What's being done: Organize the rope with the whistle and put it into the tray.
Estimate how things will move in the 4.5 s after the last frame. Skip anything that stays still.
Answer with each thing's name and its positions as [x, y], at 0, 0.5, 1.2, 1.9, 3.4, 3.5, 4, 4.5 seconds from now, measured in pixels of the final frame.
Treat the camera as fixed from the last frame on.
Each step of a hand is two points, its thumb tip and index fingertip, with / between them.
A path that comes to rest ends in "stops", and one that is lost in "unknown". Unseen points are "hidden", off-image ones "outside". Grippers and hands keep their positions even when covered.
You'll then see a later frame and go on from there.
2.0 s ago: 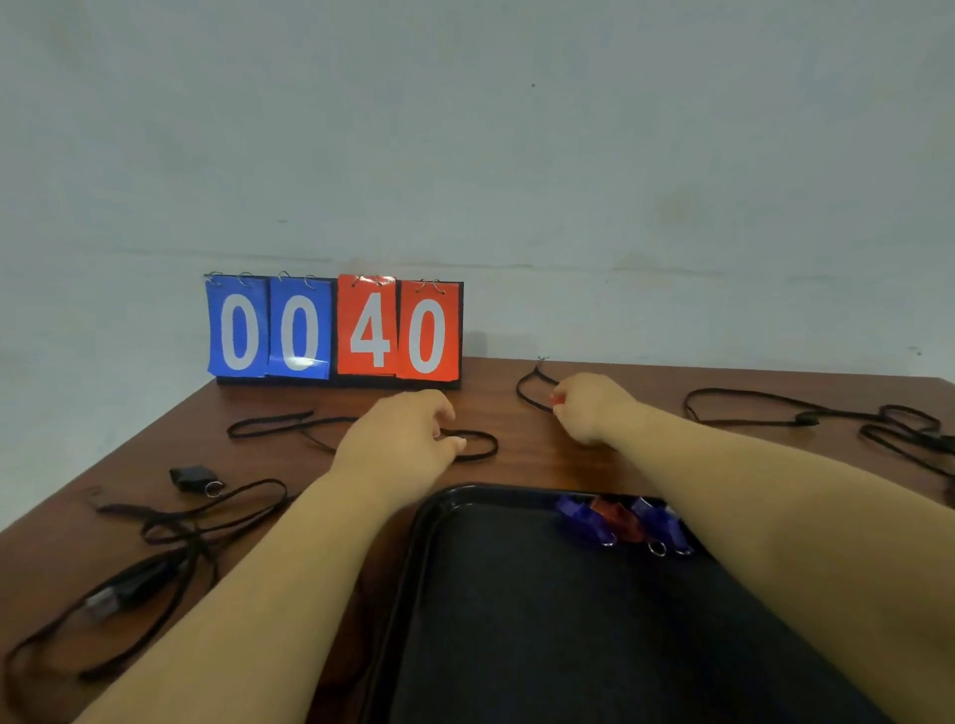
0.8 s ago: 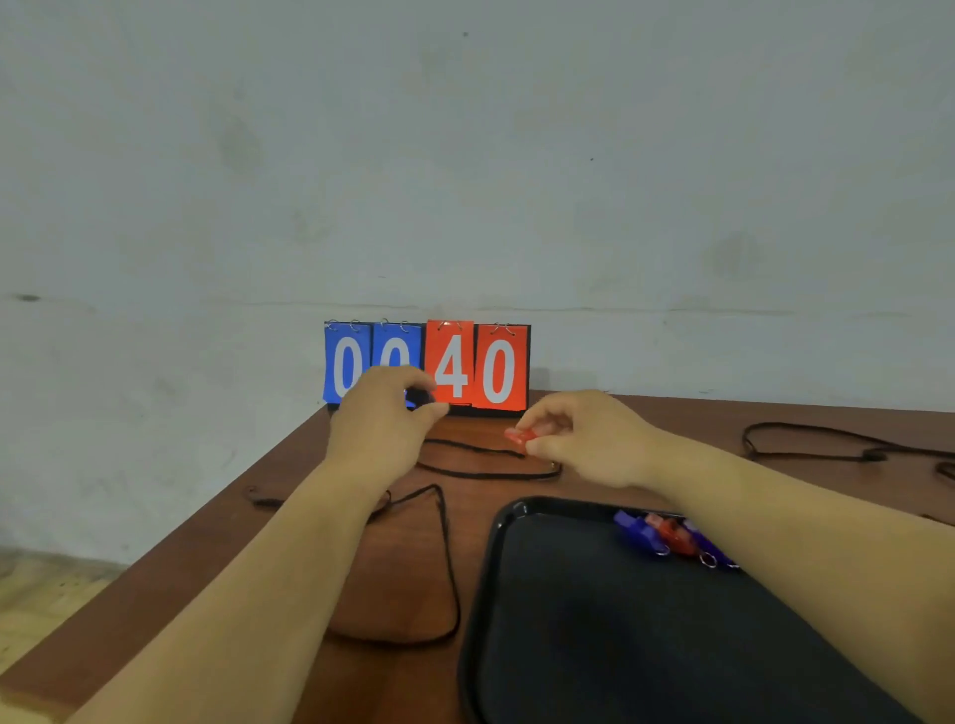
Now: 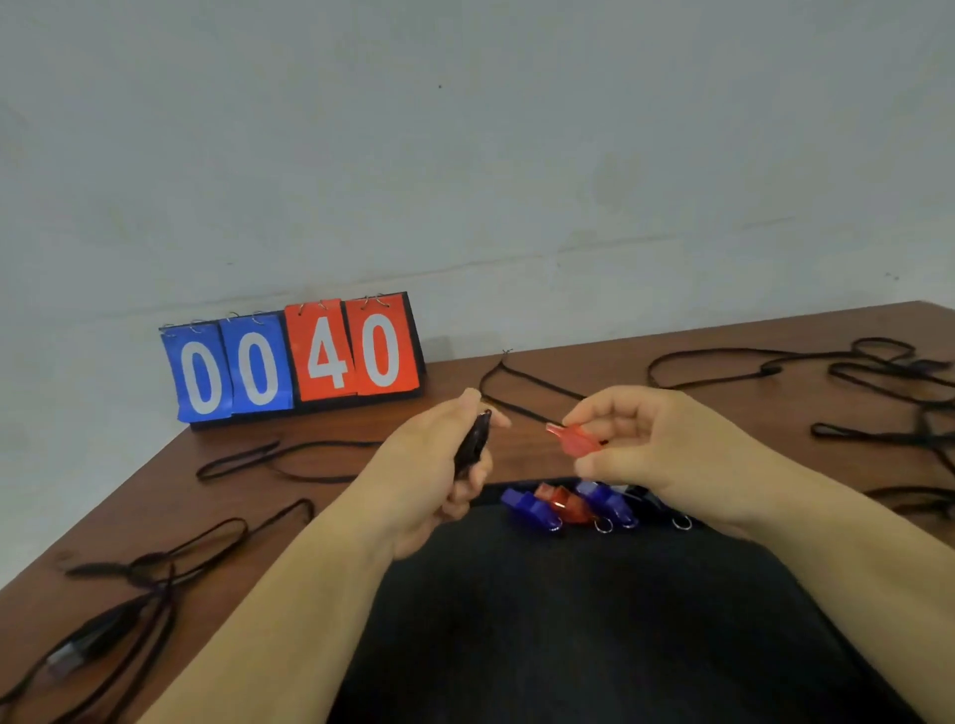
red whistle: [575, 440] [553, 467] [546, 490] [511, 536] [510, 525] stops
black whistle: [473, 442] [483, 467] [479, 474] [471, 504] [519, 489] [521, 481] [519, 457] [532, 531]
left hand: [475, 394]/[506, 434] [531, 461]/[541, 469] [528, 486]/[535, 476] [498, 541]/[508, 518] [512, 520]/[515, 467] [515, 501]/[514, 461] [526, 464]/[509, 438] [522, 536]/[514, 520]
right hand: [573, 472]/[562, 431] [560, 489]/[536, 455] [546, 509]/[543, 482] [536, 562]/[516, 535] [542, 490]/[532, 475] [545, 484]/[540, 477] [551, 466]/[546, 457] [543, 540]/[551, 523]

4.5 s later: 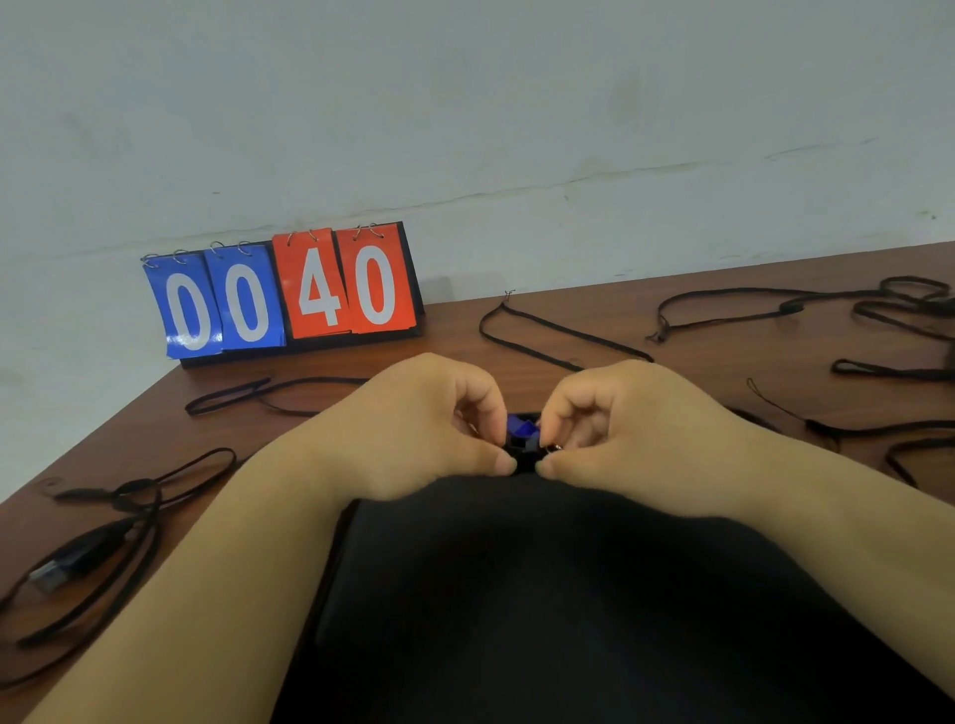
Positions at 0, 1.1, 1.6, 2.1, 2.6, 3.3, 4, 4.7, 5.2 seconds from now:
red whistle: [501, 450] [501, 450] [481, 443] [483, 436] stops
black whistle: [525, 455] [490, 479] [464, 453] [461, 442] [453, 440] stops
black whistle with gray tip: [69, 561] [69, 561] [69, 561] [69, 561] [69, 561] [69, 561] [65, 562] [214, 442] [452, 520]
left hand: [515, 462]/[507, 445] [479, 480]/[485, 454] [449, 453]/[459, 429] [447, 443]/[452, 416] [456, 433]/[457, 388] outside [37, 574]/[60, 545] [163, 451]/[172, 428] [431, 536]/[448, 499]
right hand: [537, 466]/[546, 448] [523, 488]/[509, 471] [504, 470]/[475, 431] [514, 467]/[476, 429] [511, 470]/[486, 428] [144, 577]/[141, 539] [83, 561]/[93, 540] [208, 460]/[211, 440] [454, 554]/[485, 542]

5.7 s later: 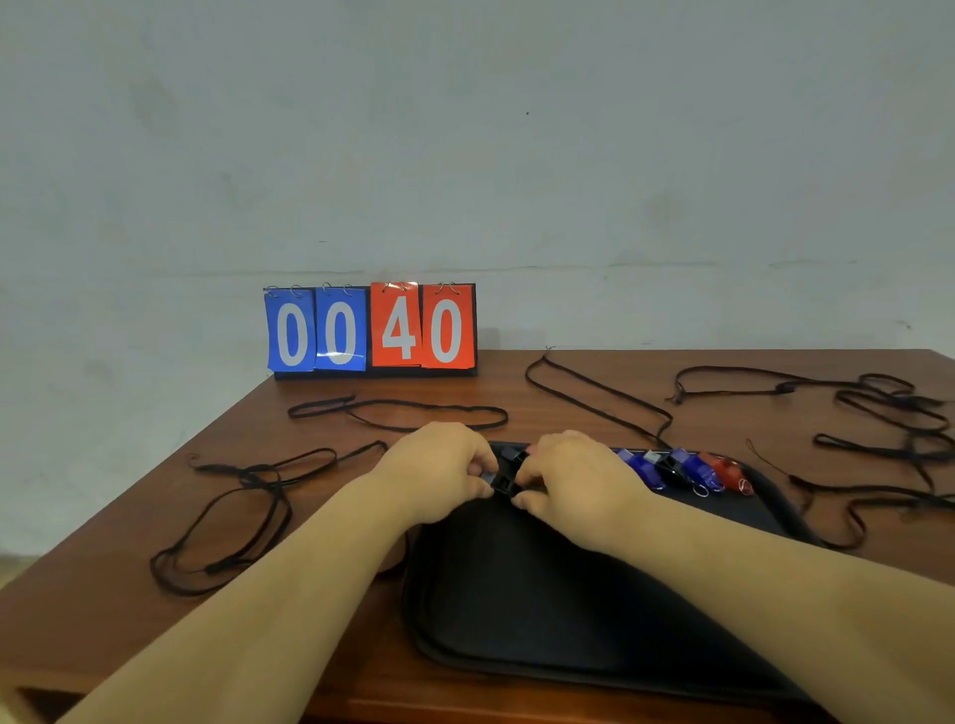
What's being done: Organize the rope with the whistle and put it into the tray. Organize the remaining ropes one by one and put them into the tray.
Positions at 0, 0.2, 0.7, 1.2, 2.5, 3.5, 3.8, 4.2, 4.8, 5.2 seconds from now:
black whistle with gray tip: [500, 484] [494, 473] [499, 464] stops
black lanyard rope: [400, 413] [400, 413] [400, 413] [400, 413] [436, 413] [605, 260] [622, 275] [616, 338] [697, 362] [704, 323]
left hand: [489, 486]/[496, 469] [487, 477]/[495, 457] [490, 461]/[496, 443] [490, 458]/[487, 442] [426, 416]/[424, 426] [390, 233]/[389, 236] [402, 273]/[404, 272] [431, 306]/[433, 306] [701, 265]/[686, 283] [702, 237]/[689, 259]
right hand: [508, 495]/[512, 490] [501, 485]/[502, 465] [516, 470]/[513, 445] [519, 464]/[515, 444] [479, 421]/[487, 430] [810, 269]/[803, 271] [840, 255]/[830, 259] [794, 235]/[785, 239] [722, 203]/[711, 184] [779, 175]/[779, 167]

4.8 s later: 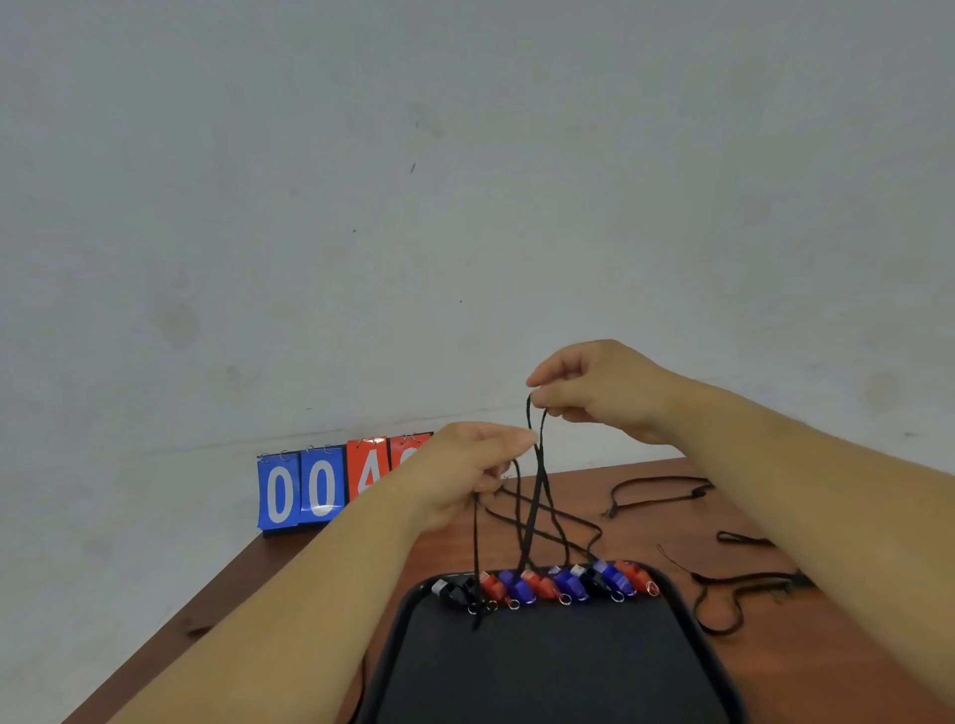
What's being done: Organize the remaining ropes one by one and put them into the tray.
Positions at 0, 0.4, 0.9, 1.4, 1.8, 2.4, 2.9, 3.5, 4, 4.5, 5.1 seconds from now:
black lanyard rope: [531, 500] [531, 474] [507, 428] [487, 455] [567, 503] [563, 531] [553, 541] [489, 438] [471, 441] [461, 445] [496, 526]
left hand: [531, 435]/[535, 442] [532, 416]/[522, 432] [483, 379]/[483, 389] [451, 444]/[451, 452] [495, 416]/[495, 403] [513, 434]/[505, 451] [560, 443]/[569, 465] [448, 367]/[450, 405] [409, 356]/[420, 391] [396, 359]/[406, 393] [424, 500]/[425, 509]
right hand: [535, 397]/[529, 385] [557, 382]/[562, 374] [518, 493]/[532, 471] [560, 411]/[554, 412] [528, 398]/[517, 395] [583, 385]/[569, 366] [538, 382]/[528, 359] [576, 472]/[569, 472] [512, 511]/[516, 510] [495, 508]/[506, 509] [564, 531]/[562, 531]

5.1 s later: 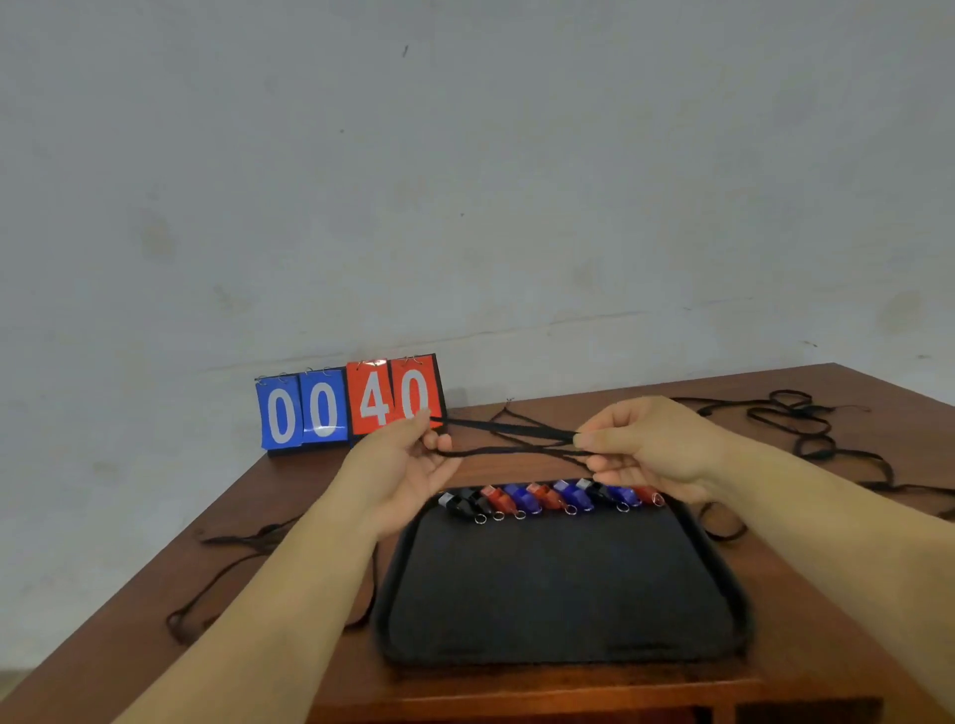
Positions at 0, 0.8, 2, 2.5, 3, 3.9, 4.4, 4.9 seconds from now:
black lanyard rope: [507, 439] [537, 613] [538, 641] stops
black lanyard rope: [533, 428] [533, 428] [533, 428] [533, 428] [574, 436] [583, 373] [535, 350] [520, 327]
left hand: [431, 414]/[433, 423] [463, 614]/[462, 620] [485, 586]/[481, 582] [528, 456]/[529, 438] [574, 463]/[574, 404] [600, 363]/[584, 357] [533, 289]/[538, 289] [478, 236]/[481, 240]
right hand: [578, 444]/[576, 444] [607, 600]/[608, 608] [591, 578]/[583, 573] [584, 447]/[594, 454] [597, 465]/[609, 465] [576, 303]/[576, 295] [620, 365]/[618, 366] [563, 400]/[577, 407]

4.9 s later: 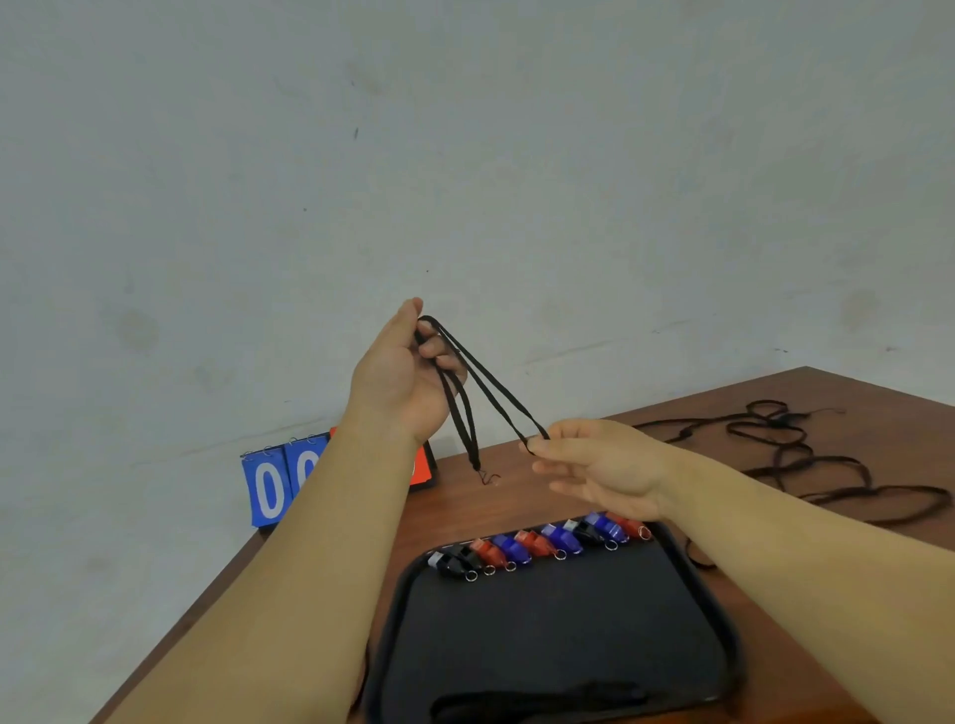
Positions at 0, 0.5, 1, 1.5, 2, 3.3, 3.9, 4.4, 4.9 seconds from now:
black lanyard rope: [472, 387] [477, 407] [509, 420] [505, 437] [497, 443] [522, 675] [526, 681] stops
left hand: [422, 305]/[425, 309] [415, 321]/[419, 322] [442, 398]/[435, 380] [426, 446]/[433, 434] [426, 465]/[429, 448] [449, 679]/[453, 687] [463, 674]/[456, 689] [465, 671]/[474, 651] [478, 670]/[472, 685]
right hand: [524, 451]/[539, 456] [515, 450]/[509, 453] [573, 417]/[575, 418] [576, 420]/[571, 416] [565, 426]/[560, 422] [583, 654]/[588, 659] [577, 653]/[585, 658] [569, 649]/[569, 646] [552, 660]/[553, 666]

